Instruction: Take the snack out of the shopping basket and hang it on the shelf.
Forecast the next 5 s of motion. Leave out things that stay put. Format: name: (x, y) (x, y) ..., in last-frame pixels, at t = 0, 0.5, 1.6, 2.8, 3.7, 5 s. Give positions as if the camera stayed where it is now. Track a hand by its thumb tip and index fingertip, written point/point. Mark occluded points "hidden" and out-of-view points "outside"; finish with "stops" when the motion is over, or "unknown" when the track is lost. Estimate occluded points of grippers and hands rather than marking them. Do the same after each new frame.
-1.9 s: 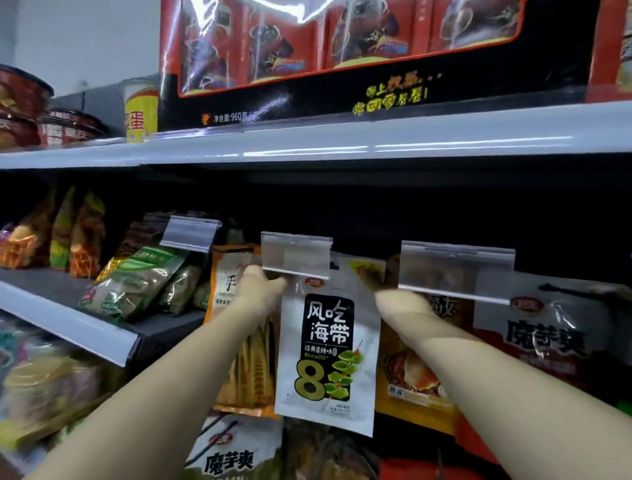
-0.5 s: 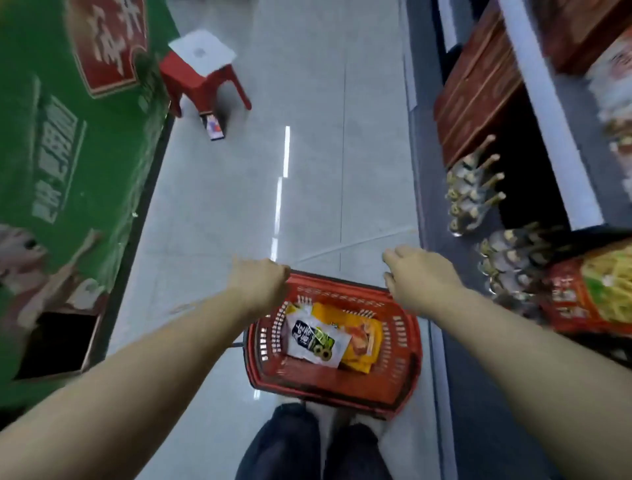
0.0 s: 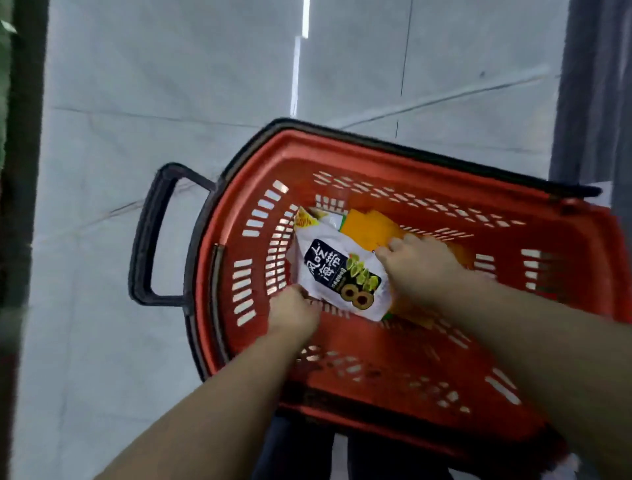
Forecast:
left hand: (315, 301)/(309, 302) (310, 275)/(308, 275) unknown
right hand: (391, 271)/(378, 249) (319, 238)/(317, 231) unknown

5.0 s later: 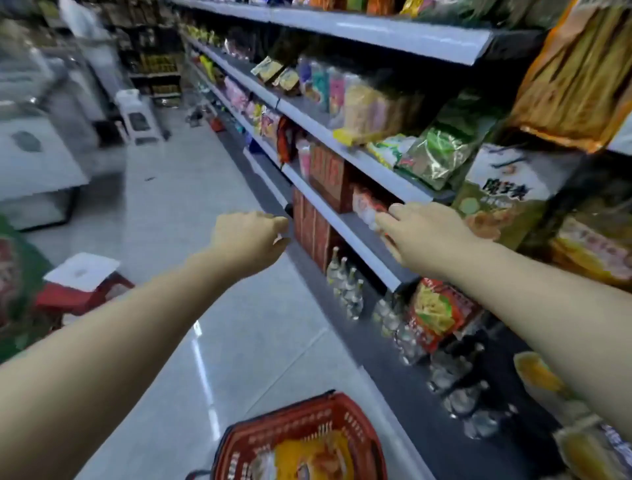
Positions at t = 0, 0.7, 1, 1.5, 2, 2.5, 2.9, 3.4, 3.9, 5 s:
yellow snack packet: (311, 461) (311, 461) (311, 461) (289, 458) (288, 454) (287, 438) (277, 377) (372, 240) outside outside
left hand: (291, 232)/(284, 227) outside outside outside outside (265, 458)/(265, 469) (249, 362)/(251, 366) (322, 180)/(323, 185) outside outside
right hand: (384, 233)/(380, 214) (312, 452)/(307, 449) (305, 462)/(297, 458) (301, 469)/(298, 457) (304, 475)/(302, 474) (302, 438)/(302, 441) (301, 353)/(306, 361) (432, 206)/(426, 218) outside outside

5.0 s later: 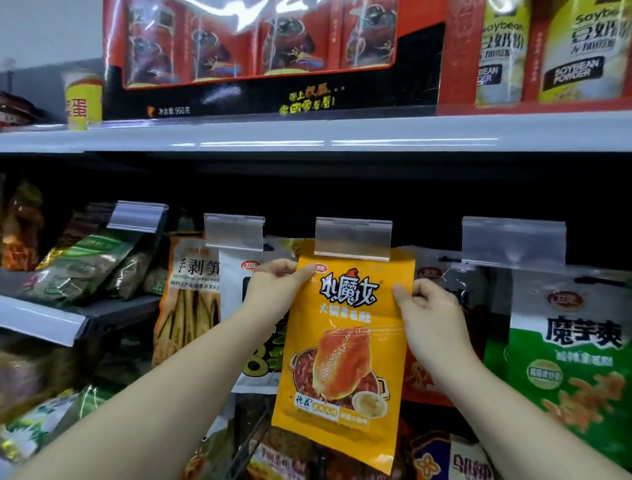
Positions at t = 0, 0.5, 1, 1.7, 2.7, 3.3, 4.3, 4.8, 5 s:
yellow snack packet: (346, 348) (363, 316) (425, 314) stops
yellow snack packet: hidden hidden hidden hidden hidden hidden outside outside (383, 475)
left hand: (313, 262)/(310, 275) (326, 268)/(318, 269) (273, 300)/(262, 308) unknown
right hand: (394, 279)/(391, 299) (402, 287)/(406, 298) (357, 310)/(366, 299) outside unknown

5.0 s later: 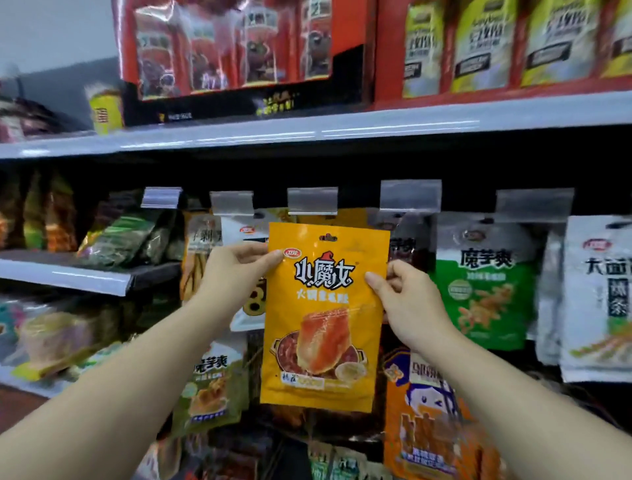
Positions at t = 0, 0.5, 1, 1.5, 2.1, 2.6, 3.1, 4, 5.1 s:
yellow snack packet: (324, 317) (330, 294) (328, 277) (325, 291) (336, 272) (346, 253) stops
left hand: (283, 249)/(278, 249) (294, 236)/(294, 239) (293, 216)/(292, 216) (291, 216)/(291, 222) (300, 221)/(295, 225) (213, 332)/(196, 335) outside outside outside
right hand: (364, 267)/(376, 286) (359, 246)/(367, 262) (355, 227)/(363, 241) (352, 218)/(355, 242) (360, 222)/(376, 229) (268, 318)/(268, 308) outside outside outside

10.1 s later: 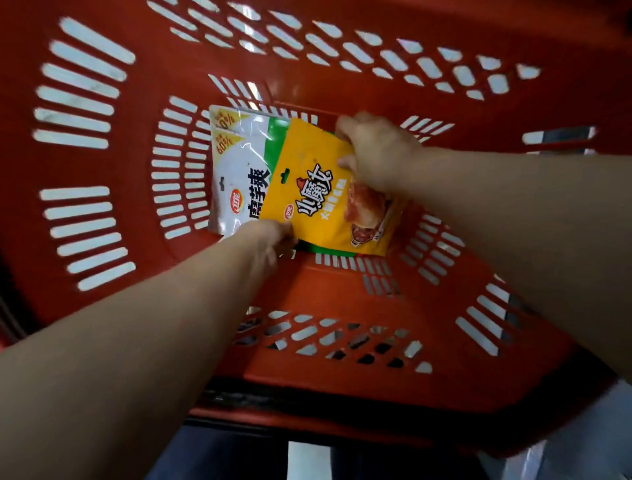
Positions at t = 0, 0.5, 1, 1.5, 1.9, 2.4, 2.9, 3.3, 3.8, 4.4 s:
yellow snack packet: (334, 193) (322, 164) hidden hidden hidden hidden hidden hidden hidden hidden
left hand: (291, 230)/(291, 233) (244, 166)/(243, 192) unknown
right hand: (339, 158)/(337, 131) (381, 155)/(409, 153) unknown

